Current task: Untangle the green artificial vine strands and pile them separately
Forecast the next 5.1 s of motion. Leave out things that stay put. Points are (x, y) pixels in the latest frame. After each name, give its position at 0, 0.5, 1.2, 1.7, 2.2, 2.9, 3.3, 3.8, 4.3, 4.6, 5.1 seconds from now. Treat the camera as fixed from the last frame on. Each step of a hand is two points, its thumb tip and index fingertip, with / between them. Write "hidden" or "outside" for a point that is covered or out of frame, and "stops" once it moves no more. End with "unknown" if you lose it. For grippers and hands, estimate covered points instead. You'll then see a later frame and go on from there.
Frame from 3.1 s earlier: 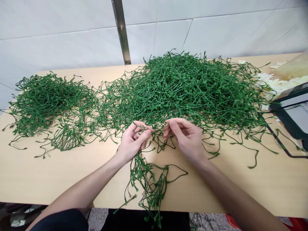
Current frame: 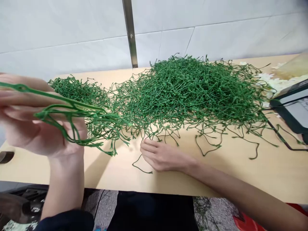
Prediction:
tangled bunch of green artificial vine strands: hidden hidden (150, 155) (153, 134) (162, 139) (177, 144) (149, 151) (152, 147) (152, 148) (151, 150) (151, 153)
right hand: (145, 153)/(147, 155) (144, 155)/(149, 159) (166, 157)/(147, 130) (162, 141)/(158, 136) (169, 138)/(169, 134) (187, 144)/(182, 142) (172, 170)/(162, 162) (168, 134)/(166, 132) (170, 132)/(172, 129) (169, 138)/(173, 134) (180, 119)/(183, 132)

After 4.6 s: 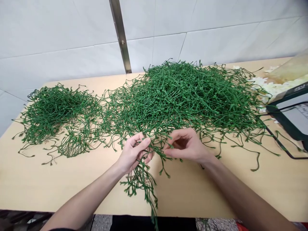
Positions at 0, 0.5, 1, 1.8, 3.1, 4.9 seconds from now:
tangled bunch of green artificial vine strands: (144, 169) (144, 173) (143, 173) (144, 172) (147, 170) (138, 180)
left hand: (151, 139)/(142, 146) (157, 148)/(150, 148) (158, 151)/(149, 146) (158, 154)/(150, 150) (158, 150)/(159, 146) (165, 169)/(156, 172)
right hand: (163, 154)/(168, 149) (175, 133)/(178, 146) (170, 137)/(166, 135) (158, 156)/(160, 153) (163, 154)/(167, 142) (157, 163)/(167, 174)

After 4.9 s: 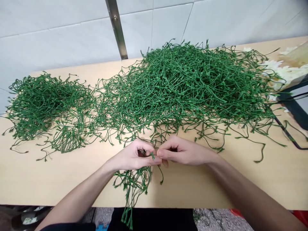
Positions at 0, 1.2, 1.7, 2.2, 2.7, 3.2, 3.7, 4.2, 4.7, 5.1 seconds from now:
tangled bunch of green artificial vine strands: (136, 176) (144, 178) (146, 179) (137, 165) (143, 167) (143, 167) (144, 166) (143, 168) (143, 170) (141, 170)
left hand: (165, 165)/(155, 167) (160, 186)/(141, 170) (160, 190)/(141, 173) (158, 170)/(132, 163) (150, 141)/(150, 140) (154, 141)/(149, 140) (155, 141)/(148, 141) (162, 148)/(151, 145) (157, 148)/(151, 146) (159, 154)/(152, 149)
right hand: (156, 159)/(167, 169) (159, 197)/(175, 161) (162, 198)/(177, 166) (168, 151)/(201, 146) (174, 117)/(178, 105) (157, 143)/(157, 143) (160, 148)/(163, 148) (163, 152)/(167, 151) (164, 161)/(158, 152) (163, 165)/(166, 160)

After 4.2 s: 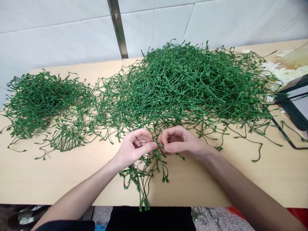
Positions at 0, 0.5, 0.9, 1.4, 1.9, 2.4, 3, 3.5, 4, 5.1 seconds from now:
tangled bunch of green artificial vine strands: (143, 167) (143, 168) (141, 169) (140, 168) (135, 177) (135, 175) (144, 176) (147, 178) (140, 167) (139, 169)
left hand: (162, 147)/(151, 144) (158, 146)/(151, 144) (160, 152)/(152, 148) (154, 145)/(151, 145) (162, 165)/(161, 179) (158, 159)/(146, 169) (162, 208)/(141, 174) (166, 199)/(140, 173) (161, 168)/(128, 160) (157, 144)/(143, 140)
right hand: (164, 151)/(168, 150) (164, 159)/(158, 151) (164, 163)/(166, 159) (162, 151)/(160, 153) (160, 161)/(162, 164) (163, 179)/(174, 166) (164, 204)/(176, 157) (165, 196)/(179, 161) (166, 164)/(196, 154) (153, 154)/(156, 155)

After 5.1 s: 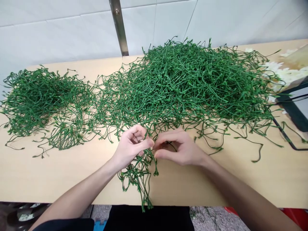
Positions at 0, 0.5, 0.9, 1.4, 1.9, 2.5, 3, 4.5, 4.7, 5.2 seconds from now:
tangled bunch of green artificial vine strands: (139, 168) (142, 165) (142, 164) (143, 163) (143, 166) (142, 164) (144, 161) (142, 170) (141, 170) (140, 173)
left hand: (157, 144)/(143, 140) (153, 138)/(147, 139) (157, 143)/(148, 142) (156, 140)/(149, 141) (159, 140)/(151, 145) (150, 134)/(146, 137) (150, 132)/(143, 136) (163, 159)/(150, 149) (162, 157)/(152, 148) (166, 163)/(154, 153)
right hand: (153, 154)/(156, 155) (155, 149)/(159, 150) (160, 145)/(163, 149) (160, 150)/(161, 146) (161, 156)/(163, 150) (159, 144)/(160, 154) (157, 141)/(158, 138) (157, 160)/(158, 157) (158, 159)/(158, 156) (158, 168)/(161, 170)

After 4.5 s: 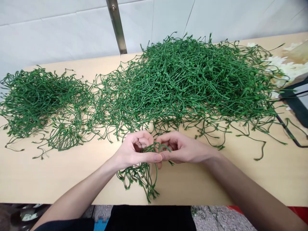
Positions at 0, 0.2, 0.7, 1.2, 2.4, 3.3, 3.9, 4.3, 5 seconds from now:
tangled bunch of green artificial vine strands: (142, 171) (141, 171) (139, 173) (135, 179) (155, 184) (144, 166) stops
left hand: (163, 159)/(150, 149) (162, 157)/(151, 148) (166, 164)/(153, 153) (164, 165)/(153, 179) (172, 214)/(151, 191) (151, 134)/(147, 142) (154, 134)/(148, 142) (156, 141)/(151, 143) (157, 143)/(149, 142)
right hand: (156, 160)/(158, 157) (157, 159)/(158, 156) (157, 169)/(161, 170) (157, 167)/(157, 176) (168, 222)/(180, 171) (171, 118)/(167, 116) (154, 153)/(160, 156) (159, 164)/(164, 154) (156, 155)/(156, 145)

